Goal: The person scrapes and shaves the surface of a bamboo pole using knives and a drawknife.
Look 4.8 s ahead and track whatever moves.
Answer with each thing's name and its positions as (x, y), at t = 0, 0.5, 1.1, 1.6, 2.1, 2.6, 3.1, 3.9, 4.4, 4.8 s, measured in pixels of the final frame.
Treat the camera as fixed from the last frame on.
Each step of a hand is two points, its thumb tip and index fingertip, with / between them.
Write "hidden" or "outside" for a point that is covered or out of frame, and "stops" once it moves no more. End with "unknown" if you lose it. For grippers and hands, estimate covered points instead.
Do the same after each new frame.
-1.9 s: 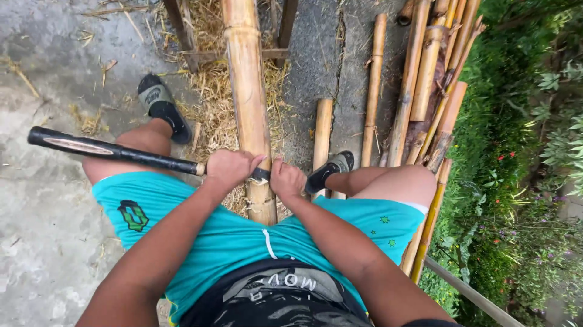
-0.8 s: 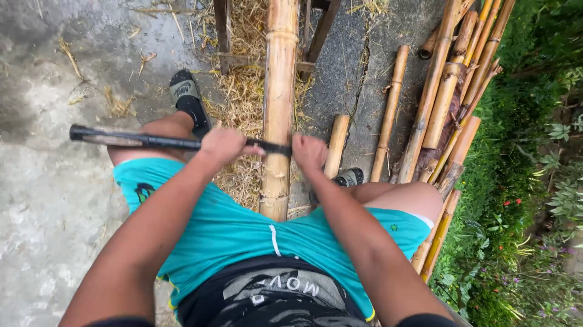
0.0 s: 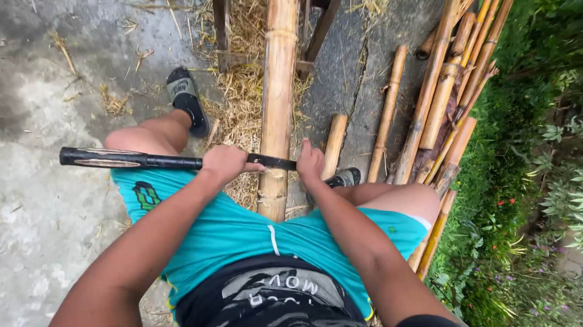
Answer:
long knife with black handle: (187, 163) (181, 166) (179, 168) (182, 166) (178, 168) (178, 164) (186, 146) (180, 177) (185, 171) (192, 175)
left hand: (262, 170)/(236, 166) (260, 182)/(235, 175) (260, 182)/(235, 174) (259, 177)/(233, 171) (255, 180)/(229, 171) (255, 184)/(228, 173) (268, 149)/(241, 146) (262, 182)/(238, 175) (265, 170)/(239, 169) (276, 160)/(247, 157)
right hand: (304, 140)/(302, 156) (295, 154)/(296, 168) (296, 155)/(297, 167) (299, 155)/(298, 169) (295, 158)/(295, 172) (293, 156)/(294, 170) (303, 115)/(301, 133) (292, 156)/(293, 158) (294, 153)/(295, 157) (314, 132)/(316, 133)

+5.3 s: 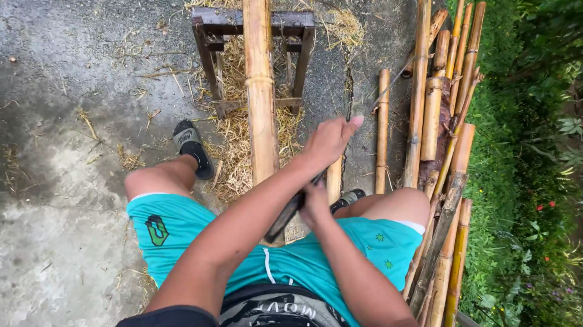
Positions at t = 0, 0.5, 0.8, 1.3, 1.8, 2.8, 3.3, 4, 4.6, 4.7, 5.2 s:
long knife with black handle: (321, 168) (335, 161) (321, 156) (314, 161) (309, 168) (306, 165) stops
left hand: (357, 119)/(345, 131) (282, 169)/(256, 141) (279, 167)/(256, 139) (279, 161)/(255, 142) (277, 158)/(242, 151) (276, 167)/(246, 159) stops
right hand: (301, 181)/(301, 172) (321, 158)/(331, 171) (309, 161)/(317, 170) (301, 169)/(306, 178) (299, 176)/(299, 182) (294, 178)/(296, 184) stops

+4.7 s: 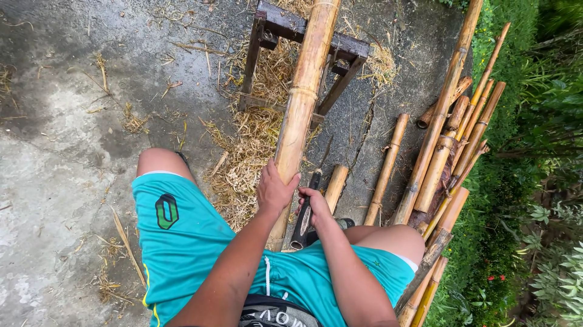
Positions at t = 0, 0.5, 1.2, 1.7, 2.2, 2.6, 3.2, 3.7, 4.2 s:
long knife with black handle: (315, 178) (314, 178) (337, 157) (400, 115) (359, 150) (354, 150) (405, 181) hidden hidden
thick scraped bamboo pole: (298, 111) (298, 111) (296, 104) (298, 98) (297, 99) (300, 92) (294, 104) (296, 97) (296, 97)
left hand: (299, 175)/(268, 157) (299, 176)/(269, 157) (298, 178)/(267, 157) (296, 178)/(266, 157) (297, 177)/(267, 158) (299, 177)/(267, 156) (289, 183)/(268, 167) (145, 243)/(134, 262) (170, 205)/(170, 220)
right hand: (302, 188)/(302, 194) (301, 188)/(302, 194) (319, 180)/(321, 175) (363, 169)/(364, 176) (330, 195)/(337, 194) (328, 188)/(335, 187) (378, 209)/(380, 209) (345, 271)/(340, 281) (317, 216)/(316, 224)

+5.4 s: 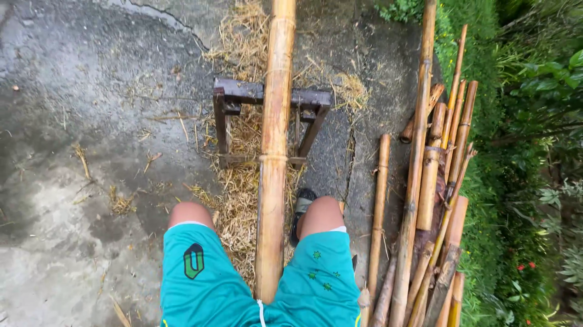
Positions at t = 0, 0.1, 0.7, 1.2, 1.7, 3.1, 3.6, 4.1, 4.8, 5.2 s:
long knife with black handle: hidden hidden hidden (386, 293) (395, 223) (325, 165) (322, 153) (324, 154) (324, 143) (322, 150)
left hand: (159, 263)/(158, 275) (156, 265)/(155, 276) (130, 273)/(129, 284) (113, 297)/(109, 308) (298, 143)/(300, 136) (225, 150)/(244, 162) (229, 133)/(226, 142) (262, 136)/(255, 132) (262, 117)/(257, 121) (257, 131)/(252, 127)
right hand: (320, 258)/(321, 265) (324, 263)/(326, 270) (339, 290)/(341, 298) (365, 303)/(366, 310) (368, 295)/(378, 282) (367, 149)/(356, 160) (357, 137)/(350, 148) (354, 139)/(348, 149) stops

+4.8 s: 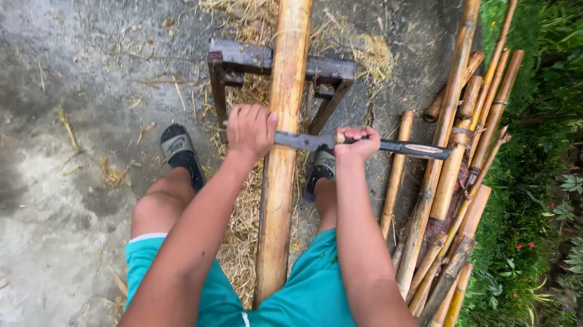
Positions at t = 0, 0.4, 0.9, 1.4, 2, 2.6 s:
long knife with black handle: (339, 141) (337, 149) (340, 144) (341, 153) (341, 153) (343, 143)
left hand: (272, 113)/(267, 117) (267, 128)/(262, 123) (274, 133)/(264, 121) (272, 137)/(256, 121) (271, 131)/(262, 125) (275, 113)/(262, 120)

